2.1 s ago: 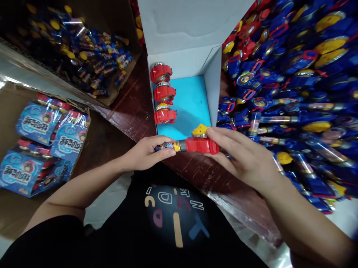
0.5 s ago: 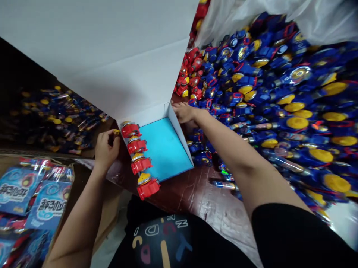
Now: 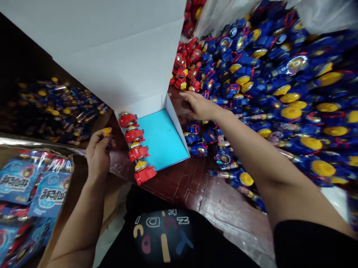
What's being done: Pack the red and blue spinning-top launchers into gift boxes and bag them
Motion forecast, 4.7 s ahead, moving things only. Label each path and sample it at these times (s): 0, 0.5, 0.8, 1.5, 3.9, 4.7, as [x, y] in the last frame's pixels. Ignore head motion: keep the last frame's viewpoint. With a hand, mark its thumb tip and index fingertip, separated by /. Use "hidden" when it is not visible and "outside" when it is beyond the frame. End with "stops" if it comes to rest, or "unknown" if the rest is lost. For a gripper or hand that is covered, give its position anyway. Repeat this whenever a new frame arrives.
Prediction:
red spinning-top launcher: hidden [175, 94] [193, 109] [185, 157] stops
blue candy tube with yellow cap: [106, 134] [98, 146] [132, 144] [162, 167] [103, 122] [153, 178]
right hand: [186, 112]/[180, 93] [174, 104]/[175, 97] [187, 119]/[186, 104] [169, 173]/[164, 158] unknown

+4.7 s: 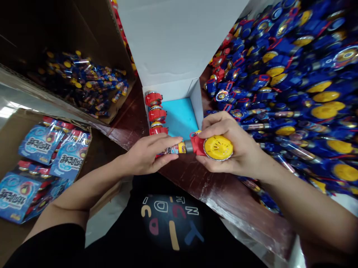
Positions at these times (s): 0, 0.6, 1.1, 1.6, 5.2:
blue candy tube with yellow cap: [172, 149] [180, 148] [205, 129] [215, 155] hidden
red spinning-top launcher with white cord: [210, 146] [223, 146] [238, 132] [272, 161] [205, 127]
left hand: [175, 157]/[184, 142] [188, 148]/[190, 147] [213, 125]/[201, 133] [238, 143]/[209, 154] [137, 88]/[130, 77]
right hand: [197, 156]/[199, 140] [211, 159]/[221, 140] outside [273, 192]/[317, 134] [234, 147]/[249, 143]

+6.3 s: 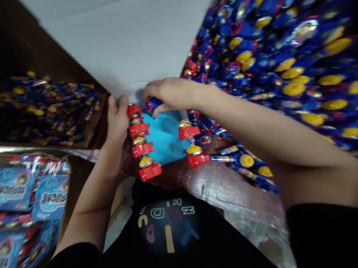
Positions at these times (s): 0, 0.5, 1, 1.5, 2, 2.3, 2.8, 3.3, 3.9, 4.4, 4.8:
blue spinning-top launcher: hidden hidden [278, 118] [161, 126] [161, 123] [160, 124] [159, 122] stops
blue spinning-top launcher: hidden hidden hidden hidden hidden hidden [237, 149] [174, 147] [171, 142] [165, 141] [165, 141]
blue spinning-top launcher: hidden hidden hidden hidden hidden hidden hidden hidden hidden [261, 210] [204, 202]
left hand: [120, 96]/[122, 97] [153, 109]/[164, 99] [145, 110]/[148, 101] [143, 108]/[146, 98] [163, 128]/[169, 123] [164, 130]/[166, 119] [224, 154]/[218, 136] [153, 134]/[154, 118] [170, 150]/[173, 142] [217, 233]/[213, 191] [172, 180]/[169, 151]
right hand: [149, 113]/[140, 103] [302, 113]/[315, 99] [275, 134]/[278, 89] [154, 136]/[155, 118] [238, 161]/[238, 148] [234, 165]/[234, 159] [233, 174]/[220, 135] [170, 147]/[167, 140] [263, 176]/[261, 155] [257, 208]/[268, 201] [199, 186]/[196, 165]

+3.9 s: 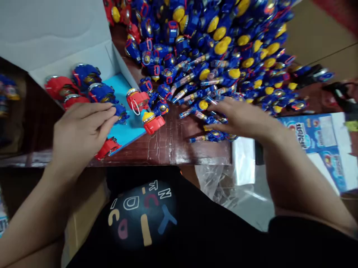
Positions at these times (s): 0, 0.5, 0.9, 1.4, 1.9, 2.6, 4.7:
blue spinning-top launcher: hidden [195, 144] [117, 139] [119, 144] [124, 129] [101, 129] hidden
blue spinning-top launcher: hidden hidden hidden hidden [221, 108] outside hidden
left hand: [117, 120]/[118, 112] [159, 173]/[154, 141] [117, 146]/[107, 117] [113, 118]/[117, 112] [126, 144]/[136, 138] [66, 35]/[65, 16] [150, 119]/[148, 90]
right hand: [206, 126]/[204, 110] [199, 149]/[198, 135] [142, 142]/[116, 112] [129, 143]/[115, 148] [203, 117]/[207, 101] [139, 14]/outside [242, 59]/[252, 28]

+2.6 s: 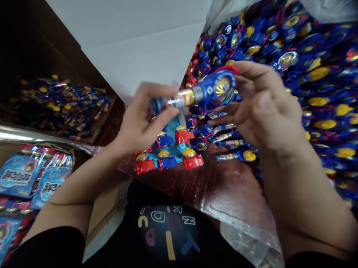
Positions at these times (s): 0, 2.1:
left hand: [176, 109]/[175, 94] [195, 157]/[200, 132]
right hand: [226, 106]/[221, 75] [322, 136]/[341, 110]

